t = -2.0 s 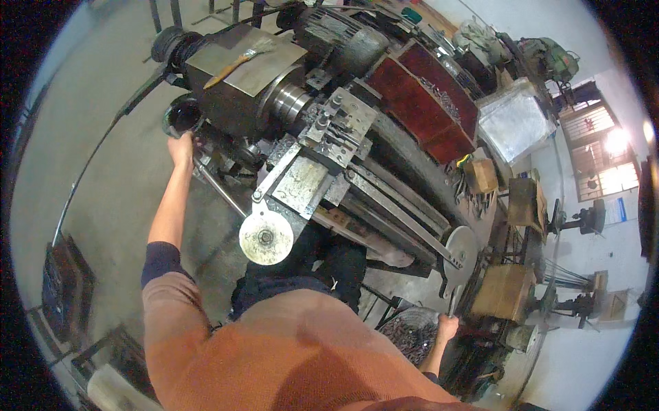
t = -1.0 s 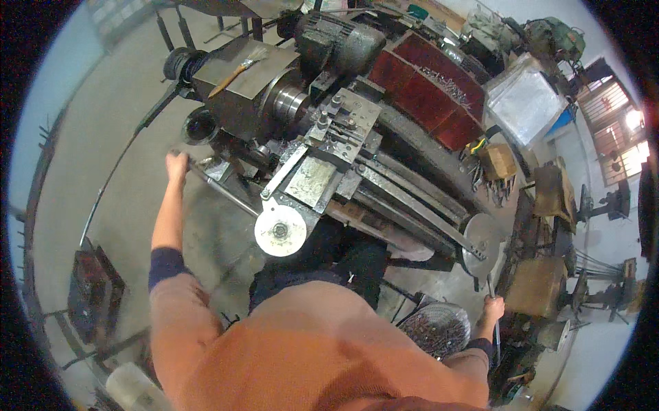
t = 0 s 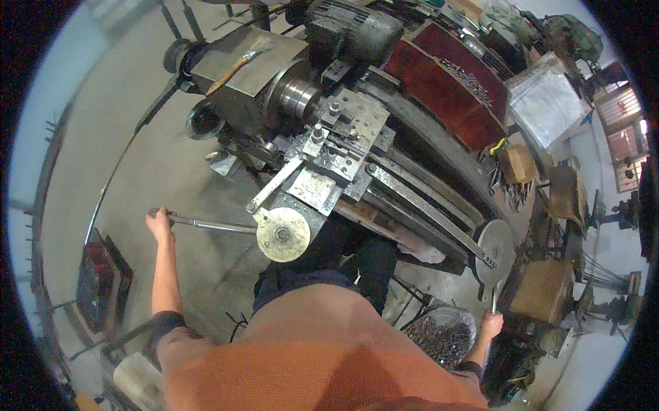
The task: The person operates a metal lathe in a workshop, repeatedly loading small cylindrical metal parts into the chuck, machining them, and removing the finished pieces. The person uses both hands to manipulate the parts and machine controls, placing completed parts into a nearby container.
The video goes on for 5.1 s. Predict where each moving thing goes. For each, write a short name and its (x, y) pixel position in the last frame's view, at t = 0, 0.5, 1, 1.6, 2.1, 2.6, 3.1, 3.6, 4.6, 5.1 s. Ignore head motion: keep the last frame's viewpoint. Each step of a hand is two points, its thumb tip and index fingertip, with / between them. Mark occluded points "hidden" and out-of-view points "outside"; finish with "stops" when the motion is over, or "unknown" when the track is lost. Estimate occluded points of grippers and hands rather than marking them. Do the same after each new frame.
steel feed lever with pale disc: (211, 225) (181, 229) stops
steel feed lever with grey disc: (492, 311) (512, 318) (512, 315) (512, 315) (512, 315) (512, 315) (512, 315) (512, 315) (512, 315) (505, 315)
long steel chuck clamping lever: (118, 165) (118, 165) (118, 165) (120, 147) (143, 174) (119, 197) (119, 197) (143, 172) (114, 162) (114, 162)
small cylindrical metal part: hidden hidden hidden hidden hidden (290, 111) (322, 105) (311, 107) hidden hidden
left hand: (163, 207)/(161, 209) (204, 159)/(198, 153) (224, 162)/(222, 156) (125, 138)/(120, 135) (150, 192)/(140, 200) (286, 107)/(303, 118) (182, 117)/(187, 109) (151, 193)/(144, 182) (220, 165)/(217, 159) (185, 174)/(180, 165)
right hand: (488, 310)/(494, 316) (503, 304)/(517, 302) (479, 309)/(488, 308) (348, 107)/(342, 92) (315, 107)/(317, 100) (311, 146)/(293, 125) (332, 108)/(332, 102) (320, 113)/(320, 108) (374, 123)/(370, 108) (511, 259)/(516, 251)

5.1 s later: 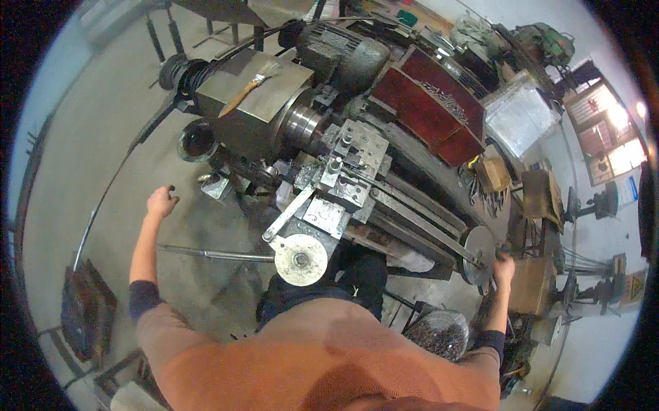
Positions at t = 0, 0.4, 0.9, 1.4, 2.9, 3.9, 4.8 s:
steel feed lever with pale disc: (218, 254) (224, 258) (228, 251) (232, 249) (250, 210) (235, 205) (235, 205)
steel feed lever with grey disc: (494, 312) (489, 312) (471, 310) (481, 310) (500, 308) (500, 299) (502, 307)
left hand: (177, 198)/(171, 188) (167, 227)/(163, 232) (159, 204)/(157, 204) (162, 219)/(164, 218) (208, 157)/(208, 160) (207, 190)/(203, 185) (112, 187)/(105, 188)
right hand: (495, 261)/(499, 254) (484, 307)/(488, 309) (463, 320)/(468, 321) (476, 311)/(484, 314) (492, 298)/(499, 297) (484, 282)/(489, 274) (315, 142)/(321, 132)

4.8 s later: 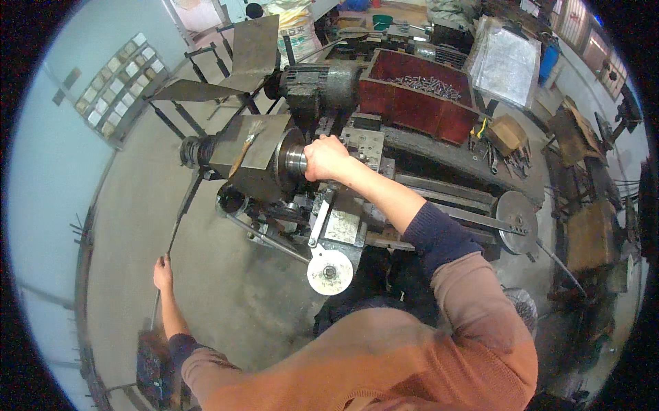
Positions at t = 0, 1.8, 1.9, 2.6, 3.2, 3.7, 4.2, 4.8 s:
long steel chuck clamping lever: (171, 245) (196, 254) (196, 254) (196, 254) (196, 254) (196, 254) (191, 255) (162, 247)
small cylindrical metal part: hidden hidden hidden hidden (398, 226) (358, 219) (318, 165) (320, 168)
left hand: (166, 256)/(161, 259) (280, 222)/(277, 217) (281, 222)/(277, 217) (287, 222)/(283, 218) (391, 228)/(386, 224) (351, 221)/(350, 221) (189, 257)/(181, 247) (157, 257)/(156, 256)
right hand: (314, 173)/(317, 163) (495, 319)/(500, 315) (494, 319)/(499, 315) (494, 313)/(500, 311) (415, 263)/(401, 235) (379, 234)/(365, 224) (327, 173)/(321, 166) (327, 172)/(325, 165)

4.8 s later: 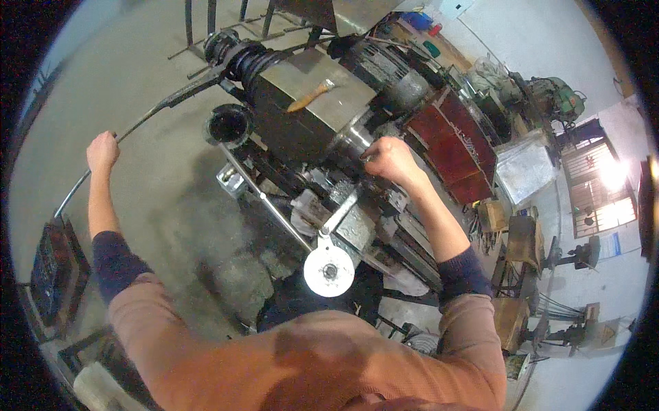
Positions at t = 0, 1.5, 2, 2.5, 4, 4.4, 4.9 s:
steel feed lever with pale disc: (265, 200) (267, 212) (275, 213) (259, 206) (235, 247) stops
steel feed lever with grey disc: hidden (469, 331) (457, 334) (457, 335) (479, 335) stops
left hand: (110, 144)/(109, 143) (227, 140)/(221, 145) (235, 145)/(226, 143) (222, 139)/(217, 139) (159, 212)/(154, 210) (218, 173)/(212, 163) (223, 178)/(220, 169)
right hand: (371, 165)/(369, 156) (464, 333)/(466, 335) (448, 341)/(452, 346) (449, 339)/(455, 343) (470, 329)/(475, 332) (442, 337)/(456, 334) (458, 323)/(464, 319)

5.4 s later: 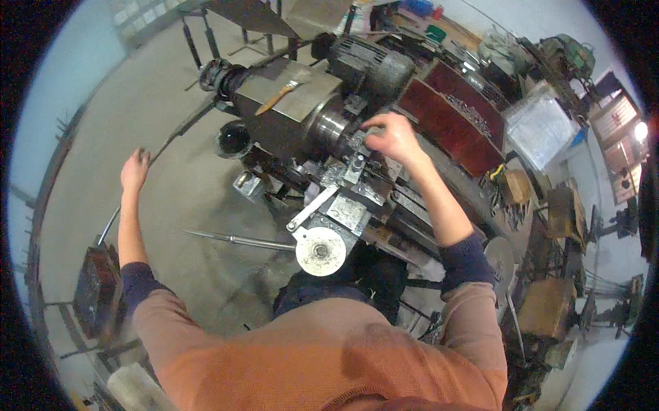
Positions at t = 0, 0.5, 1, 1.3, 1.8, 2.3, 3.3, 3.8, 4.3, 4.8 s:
steel feed lever with grey disc: (516, 325) (516, 325) (516, 325) (516, 325) hidden hidden hidden (502, 321) (489, 317) (500, 318)
long steel chuck clamping lever: (147, 164) (178, 190) (171, 198) (171, 198) (171, 198) (141, 169) (150, 172) stops
left hand: (151, 159)/(145, 155) (177, 211)/(165, 218) (325, 140)/(336, 146) (340, 152)/(334, 157) (167, 188)/(161, 186) (135, 181)/(135, 178) (225, 185)/(223, 179) (195, 219)/(192, 222) (191, 199)/(190, 199) (194, 208)/(197, 209)
right hand: (373, 142)/(370, 129) (345, 139)/(352, 130) (344, 176)/(334, 158) (348, 177)/(342, 163) (351, 142)/(347, 136) (351, 144)/(352, 139) (505, 269)/(510, 261) (497, 316)/(503, 317) (482, 324)/(487, 325) (497, 319)/(502, 321)

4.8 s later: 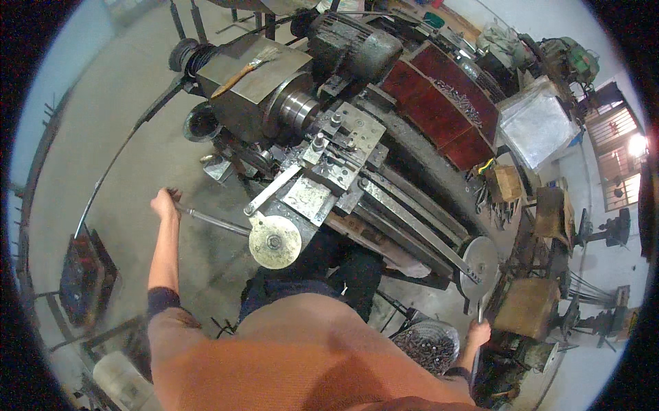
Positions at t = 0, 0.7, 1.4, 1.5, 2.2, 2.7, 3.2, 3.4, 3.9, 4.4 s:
steel feed lever with pale disc: (212, 220) (233, 191) (226, 180) stops
steel feed lever with grey disc: (479, 322) (468, 321) (495, 325) stops
long steel chuck clamping lever: (114, 158) (114, 158) (114, 158) (114, 158) (114, 158) (123, 143) (146, 162) (149, 154) (156, 145) (161, 142)
small cylindrical metal part: hidden hidden hidden hidden hidden hidden hidden (372, 148) (416, 183) hidden
left hand: (165, 189)/(168, 190) (208, 142)/(212, 144) (194, 144)/(195, 147) (195, 155)/(191, 154) (213, 167)/(209, 161) (121, 144)/(115, 141) (147, 185)/(136, 192) (150, 178)/(148, 178) (150, 169)/(152, 166) (151, 159)/(149, 158)
right hand: (476, 321)/(481, 323) (463, 327)/(466, 330) (475, 314)/(491, 311) (457, 320)/(475, 317) (458, 308)/(470, 301) (337, 138)/(337, 119) (324, 133)/(323, 120) (371, 190)/(369, 157) (409, 216)/(410, 186) (417, 204)/(433, 180)

